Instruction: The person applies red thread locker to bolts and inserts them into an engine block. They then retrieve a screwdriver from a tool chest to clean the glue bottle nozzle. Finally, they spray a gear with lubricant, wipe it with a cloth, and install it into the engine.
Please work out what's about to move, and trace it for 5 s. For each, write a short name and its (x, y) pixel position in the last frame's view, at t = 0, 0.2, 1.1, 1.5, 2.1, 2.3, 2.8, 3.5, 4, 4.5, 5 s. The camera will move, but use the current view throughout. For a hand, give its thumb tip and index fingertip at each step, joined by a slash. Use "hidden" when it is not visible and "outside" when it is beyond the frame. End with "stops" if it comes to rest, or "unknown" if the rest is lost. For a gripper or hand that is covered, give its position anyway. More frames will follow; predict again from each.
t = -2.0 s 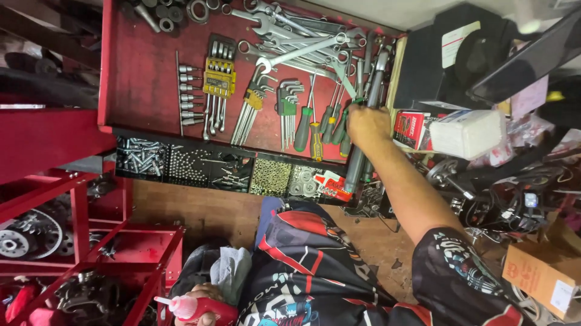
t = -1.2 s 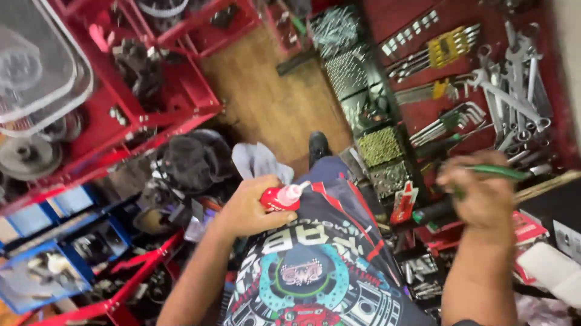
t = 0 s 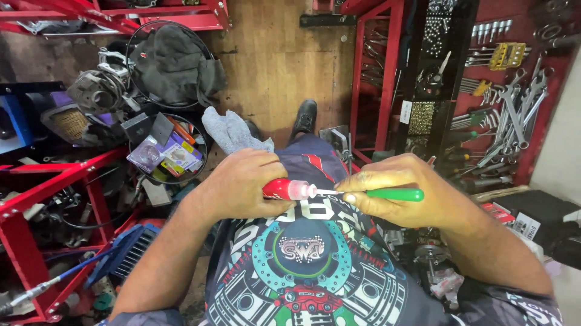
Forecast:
red thread locker bottle: (278, 189) (279, 194) (289, 197) (299, 201) (304, 195) (301, 180) (337, 137) (299, 198) (267, 254) (269, 238) (276, 219)
green-handled screwdriver: (379, 194) (379, 204) (382, 213) (384, 194) (401, 180) (461, 134) hidden hidden hidden hidden hidden
gray cloth rag: (232, 132) (228, 135) (229, 142) (208, 137) (226, 136) (240, 136) hidden hidden hidden hidden hidden
left hand: (290, 202)/(282, 182) (290, 206)/(278, 187) (294, 207)/(281, 191) (303, 205)/(283, 200) (306, 199)/(290, 188) (314, 190)/(288, 177) (355, 149)/(336, 139) (316, 199)/(301, 193) (278, 252)/(271, 246) (274, 229)/(272, 231) (282, 213)/(276, 209)
right hand: (346, 193)/(332, 192) (351, 199)/(335, 196) (359, 201)/(351, 200) (357, 199)/(350, 203) (376, 193)/(368, 191) (437, 142)/(438, 137) (387, 131)/(383, 105) (298, 174)/(294, 170) (259, 224)/(257, 225) (260, 217)/(261, 219) (267, 204)/(266, 202)

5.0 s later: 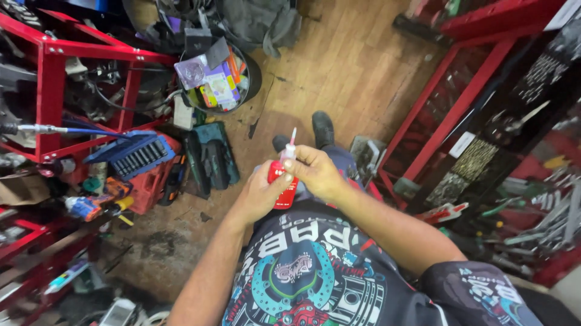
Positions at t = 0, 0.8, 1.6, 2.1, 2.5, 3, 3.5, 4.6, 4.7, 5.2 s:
red thread locker bottle: (282, 181) (147, 223) outside outside outside outside outside outside outside outside
gray cloth rag: hidden (203, 268) (181, 294) (105, 299) (56, 304) (53, 302) (50, 301) (50, 301) (50, 301) (12, 310)
small metal bolt: hidden hidden hidden hidden hidden (51, 309) (48, 309) (48, 308) (48, 308) (8, 314)
left hand: (292, 176)/(287, 172) (190, 270)/(187, 266) (175, 298)/(177, 285) (100, 312)/(104, 306) (51, 317)/(55, 307) (48, 314)/(54, 305) (45, 312)/(50, 304) (45, 311)/(50, 304) (46, 311)/(50, 304) (7, 317)/(12, 309)
right hand: (281, 163)/(281, 161) (157, 234)/(154, 224) outside outside outside outside outside outside outside outside

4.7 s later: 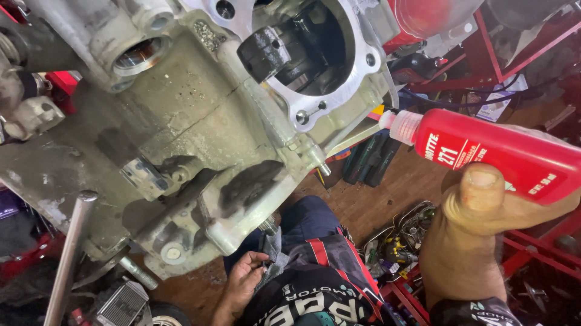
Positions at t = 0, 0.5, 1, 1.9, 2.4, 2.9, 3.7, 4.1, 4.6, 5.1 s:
red thread locker bottle: (490, 152) (497, 127) (444, 177) (486, 26) (490, 23) stops
gray cloth rag: (272, 254) (276, 251) (305, 253) (332, 224) (341, 207) (334, 202) (335, 193) (339, 188) (348, 188) (348, 185)
small metal bolt: (265, 264) (264, 257) (292, 242) (312, 220) (328, 199) (343, 174) hidden hidden hidden hidden
left hand: (265, 268)/(267, 258) (268, 261)/(266, 250) (297, 253)/(295, 238) (312, 229)/(312, 209) (333, 210)/(329, 188) (338, 174)/(336, 160) (318, 162)/(305, 181) (305, 163)/(297, 179) (252, 175)/(251, 183) (256, 190)/(257, 196)
right hand: (484, 167)/(574, 151) (496, 143)/(497, 126) (458, 178)/(434, 175) (459, 38)/(491, 18) (432, 134)/(433, 131) (349, 161)/(363, 153) (341, 108)/(363, 119) (363, 110)/(371, 129) (378, 131)/(379, 120) (365, 121)/(365, 121)

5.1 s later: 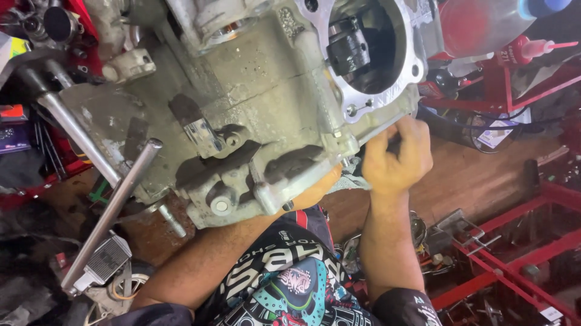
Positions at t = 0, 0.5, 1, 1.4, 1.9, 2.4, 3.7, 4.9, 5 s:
gray cloth rag: (350, 179) (344, 180) (339, 170) (341, 173) (337, 176) (337, 174) (334, 175) (335, 182) (334, 182)
left hand: (263, 169)/(262, 174) (268, 164)/(270, 168) (328, 159)/(328, 164) (331, 161)/(334, 165) (331, 164)/(333, 169) (330, 164)/(328, 169) (331, 167)/(322, 178) stops
right hand: (387, 122)/(387, 122) (381, 117)/(388, 118) (373, 116)/(381, 115) (393, 126)/(382, 120) (387, 114)/(381, 126) (394, 110)/(383, 121) (390, 111)/(376, 127) (382, 118)/(372, 126) (379, 115)/(371, 121)

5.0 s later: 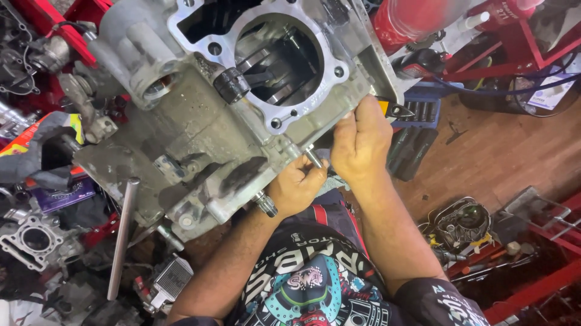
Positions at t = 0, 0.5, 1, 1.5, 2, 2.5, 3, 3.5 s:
gray cloth rag: (333, 181) (326, 196) (319, 212) (335, 214) (321, 235) (268, 237) (82, 213) (70, 188)
left hand: (326, 166)/(320, 178) (321, 160)/(315, 172) (309, 199)/(307, 172) (320, 224)/(316, 196) (315, 231)/(320, 218) (252, 243)/(247, 220) (62, 226)/(52, 232) (105, 200)/(54, 192)
right hand: (347, 111)/(346, 118) (345, 111)/(346, 114) (368, 191)/(366, 186) (326, 241)/(323, 229) (328, 228)/(325, 224) (318, 222)/(311, 197) (289, 237)/(290, 218) (293, 244)/(301, 224)

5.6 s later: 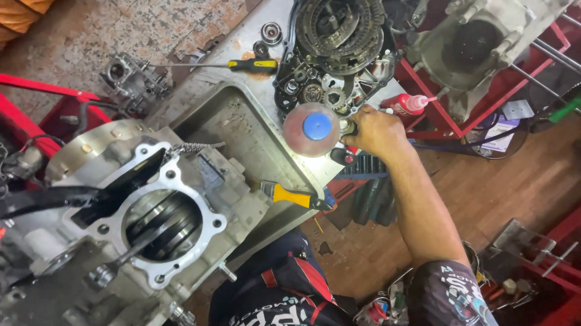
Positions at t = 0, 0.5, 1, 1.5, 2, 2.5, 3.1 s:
small metal gear: (348, 129) (354, 124) (397, 186) outside outside outside (206, 308)
teal and white spray can: (153, 279) (153, 279) (153, 279) (153, 279) (153, 279) (154, 282) (232, 306)
right hand: (344, 143)/(356, 126) (351, 142)/(364, 114) (393, 204)/(407, 173) outside outside (161, 284)/(142, 282) (237, 312)/(226, 313)

